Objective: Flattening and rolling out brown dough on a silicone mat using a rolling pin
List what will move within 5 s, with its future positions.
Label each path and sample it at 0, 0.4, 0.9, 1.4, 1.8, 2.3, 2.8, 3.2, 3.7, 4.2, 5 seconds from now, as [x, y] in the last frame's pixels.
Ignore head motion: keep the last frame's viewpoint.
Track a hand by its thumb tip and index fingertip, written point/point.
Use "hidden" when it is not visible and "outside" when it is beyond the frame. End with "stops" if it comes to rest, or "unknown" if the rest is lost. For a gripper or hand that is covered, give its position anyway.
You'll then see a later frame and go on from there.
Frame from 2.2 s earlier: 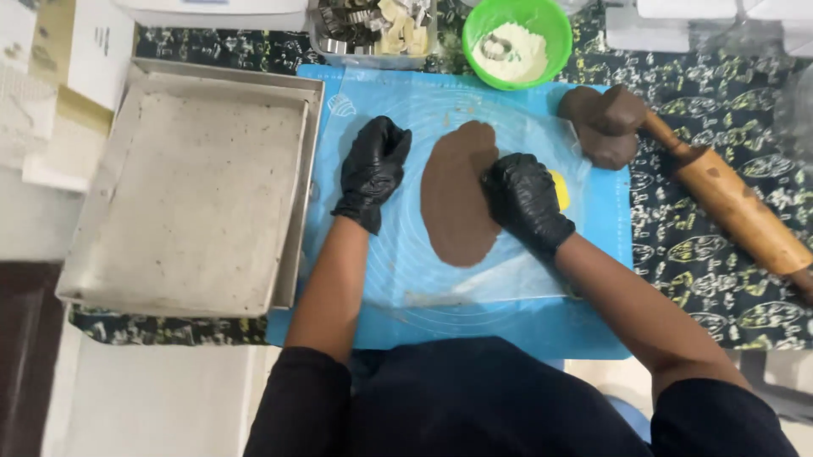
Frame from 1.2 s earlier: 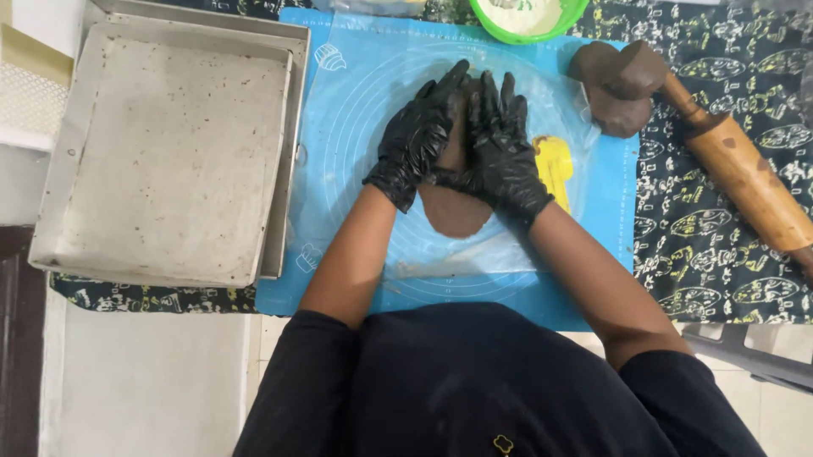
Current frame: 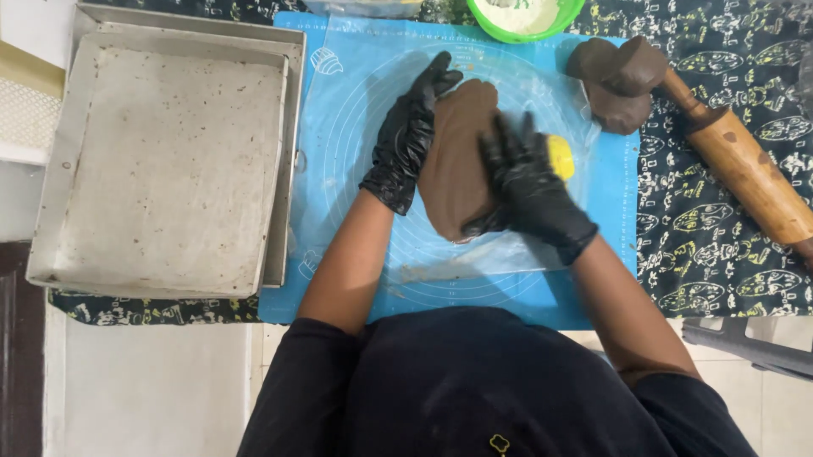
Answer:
left hand: [424, 97]/[442, 57] [407, 87]/[419, 49] [384, 74]/[397, 41] [372, 76]/[394, 40] [348, 77]/[372, 39] [334, 74]/[358, 37] [324, 72]/[346, 34] [311, 72]/[328, 38] [314, 72]/[340, 38] [317, 72]/[348, 37] [317, 76]/[348, 42]
right hand: [495, 227]/[475, 132] [464, 193]/[498, 120] [416, 218]/[398, 167] [431, 122]/[431, 69] [388, 138]/[398, 77] [427, 191]/[426, 127] [402, 116]/[413, 53] [387, 198]/[384, 135] [403, 168]/[400, 111] [416, 199]/[407, 137] [428, 186]/[433, 113]

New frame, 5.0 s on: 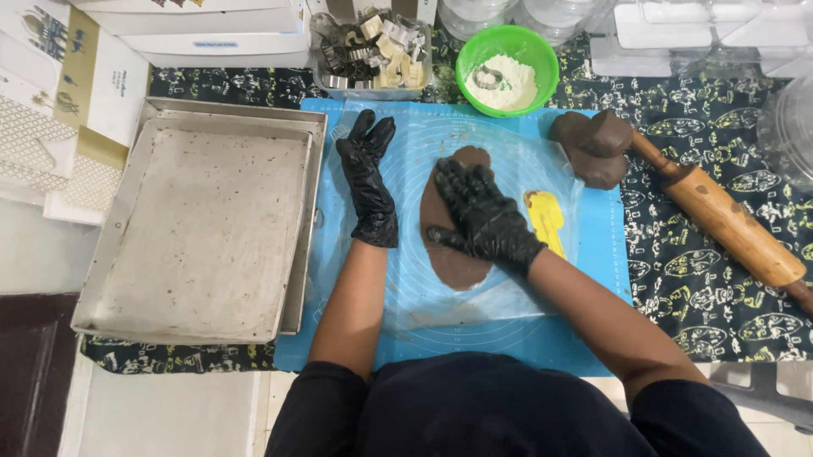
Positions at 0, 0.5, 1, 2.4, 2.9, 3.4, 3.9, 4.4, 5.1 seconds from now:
left hand: [335, 146]/[361, 118] [332, 146]/[357, 120] [343, 132]/[360, 116] [373, 181]/[377, 166] [358, 180]/[361, 164] [360, 186]/[359, 170] [369, 189]/[363, 173] unknown
right hand: [432, 236]/[434, 174] [433, 296]/[422, 238] [444, 271]/[418, 237] [461, 320]/[470, 268] [440, 242]/[425, 206] [424, 186]/[435, 139] [403, 272]/[394, 213] [421, 187]/[420, 137] [381, 196]/[392, 147]

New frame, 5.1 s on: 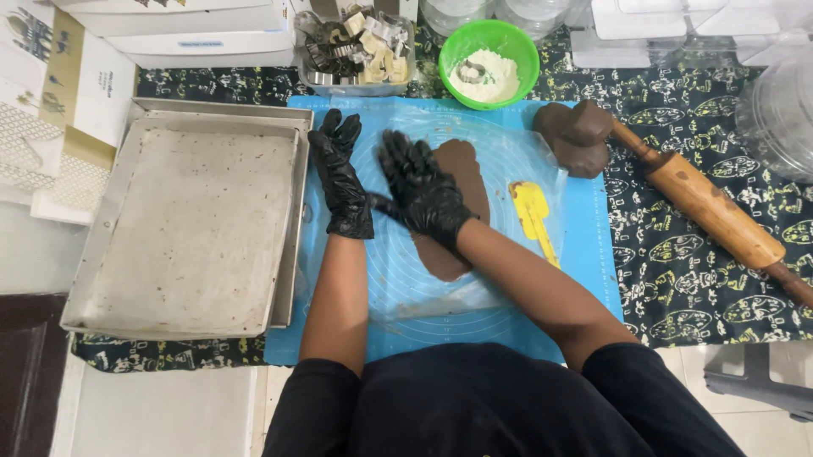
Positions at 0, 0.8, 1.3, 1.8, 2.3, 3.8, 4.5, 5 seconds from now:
left hand: [363, 203]/[350, 187] [412, 138]/[387, 125] [410, 148]/[383, 126] [374, 151]/[349, 117] [437, 197]/[415, 160] [474, 232]/[453, 181] [454, 224]/[453, 171] [428, 183]/[425, 133]
right hand: [367, 195]/[376, 146] [431, 231]/[432, 178] [407, 196]/[420, 142] [431, 292]/[416, 242] [487, 283]/[481, 260] [499, 240]/[494, 225] [449, 225]/[449, 183] [437, 212]/[427, 168]

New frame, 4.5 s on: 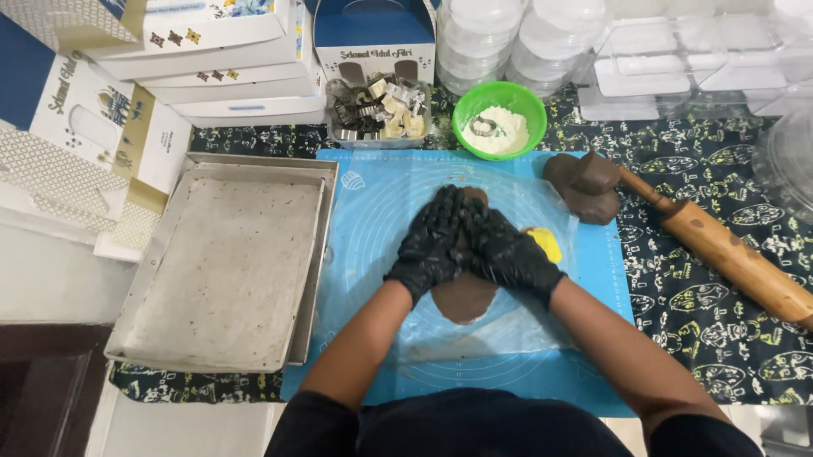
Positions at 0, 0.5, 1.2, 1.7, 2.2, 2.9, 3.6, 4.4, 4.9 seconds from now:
left hand: [466, 262]/[464, 211] [441, 222]/[439, 176] [382, 182]/[366, 169] [368, 181]/[359, 184] [368, 191]/[369, 218] [365, 195]/[358, 200] [367, 191]/[359, 197] [373, 187]/[368, 192] [374, 186]/[361, 172]
right hand: [462, 262]/[461, 222] [448, 250]/[440, 209] [429, 289]/[402, 272] [410, 210]/[421, 168] [394, 304]/[386, 248] [382, 259]/[383, 208] [402, 231]/[409, 180] [422, 215]/[427, 169] [420, 306]/[410, 267]

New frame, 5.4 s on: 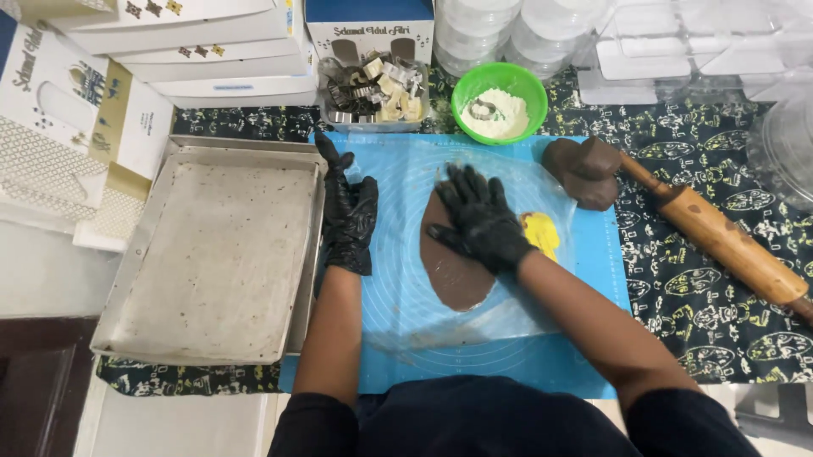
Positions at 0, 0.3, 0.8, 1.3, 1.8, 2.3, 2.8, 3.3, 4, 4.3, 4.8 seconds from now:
left hand: [372, 170]/[346, 149] [372, 174]/[327, 143] [367, 177]/[359, 189] [360, 174]/[352, 186] [367, 175]/[355, 184] [353, 165]/[347, 167] [320, 179]/[323, 157] [365, 174]/[329, 157] [371, 175]/[368, 184] [369, 176]/[365, 190] [368, 175]/[362, 196]
right hand: [428, 234]/[436, 183] [418, 226]/[422, 179] [463, 277]/[459, 231] [445, 232]/[445, 191] [445, 319]/[419, 277] [400, 252]/[404, 196] [443, 277]/[436, 228] [426, 211]/[443, 161] stops

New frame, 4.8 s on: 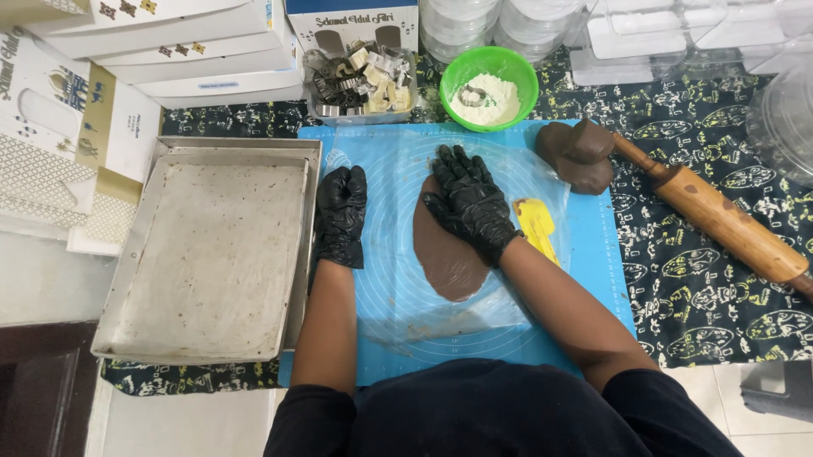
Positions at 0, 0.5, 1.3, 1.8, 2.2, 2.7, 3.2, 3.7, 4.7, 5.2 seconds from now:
left hand: [358, 169]/[354, 190] [356, 168]/[354, 192] [356, 171]/[349, 186] [366, 172]/[363, 173] [367, 168]/[364, 181] [360, 174]/[361, 174] [348, 179]/[337, 172] [359, 173]/[351, 176] [359, 168]/[354, 165] [369, 172]/[355, 175]
right hand: [422, 206]/[430, 156] [424, 204]/[430, 158] [424, 203]/[430, 156] [426, 202]/[429, 158] [425, 201]/[429, 157] [425, 201]/[430, 157] [429, 198]/[443, 150] [437, 199]/[444, 184] [441, 179]/[454, 185] [464, 170]/[477, 182]

